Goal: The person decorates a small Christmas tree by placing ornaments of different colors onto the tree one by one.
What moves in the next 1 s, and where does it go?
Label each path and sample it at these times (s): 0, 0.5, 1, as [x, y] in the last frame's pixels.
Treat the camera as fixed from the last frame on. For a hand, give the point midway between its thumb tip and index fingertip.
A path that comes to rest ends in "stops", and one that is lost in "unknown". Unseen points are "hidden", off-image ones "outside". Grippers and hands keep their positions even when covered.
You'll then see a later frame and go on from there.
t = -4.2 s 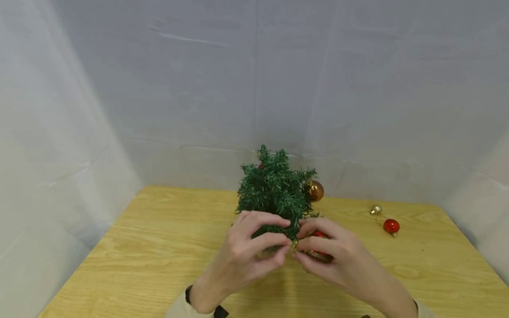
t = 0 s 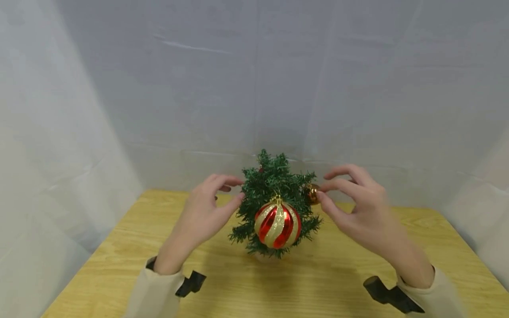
right hand: [310, 196] [361, 210] [381, 217]

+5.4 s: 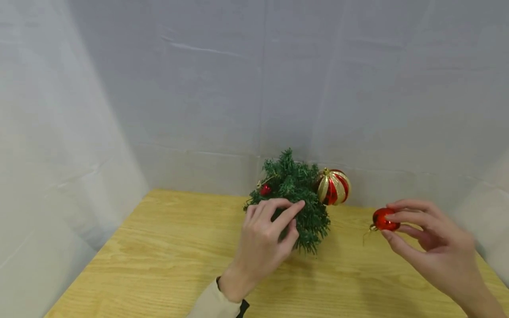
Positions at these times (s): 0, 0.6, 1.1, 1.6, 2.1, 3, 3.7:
shiny red ball ornament: [386, 220] [363, 223] [344, 222] [338, 225] [347, 247] [330, 232] [323, 220]
left hand: [291, 211] [299, 226] [311, 239] [306, 237] [294, 233] [288, 216] [284, 206]
right hand: [375, 230] [355, 232] [337, 231] [330, 232] [321, 243] [300, 218] [297, 206]

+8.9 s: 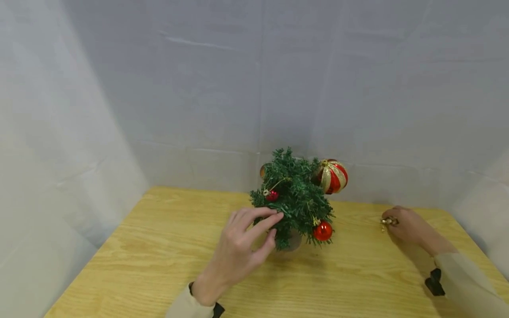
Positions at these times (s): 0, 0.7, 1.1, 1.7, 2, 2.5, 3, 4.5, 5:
small gold ball ornament: [391, 221] [393, 223] [389, 222] [384, 222] [381, 222] [373, 224] [362, 227] [323, 248] [322, 249]
left hand: [272, 220] [272, 222] [270, 223] [266, 225] [266, 225] [267, 227] [269, 230] [301, 238] [301, 244]
right hand: [372, 221] [373, 223] [370, 223] [365, 225] [363, 224] [355, 227] [348, 227] [316, 256] [314, 257]

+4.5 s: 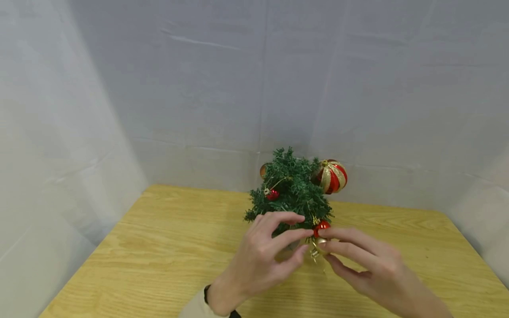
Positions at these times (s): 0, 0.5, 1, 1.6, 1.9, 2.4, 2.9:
small gold ball ornament: [323, 246] [322, 247] [334, 250] [337, 249] [335, 250] [315, 252] [312, 235]
left hand: [301, 237] [300, 243] [292, 238] [292, 239] [291, 239] [290, 237] [285, 219]
right hand: [315, 254] [314, 255] [316, 253] [313, 244] [306, 243] [309, 239] [306, 218]

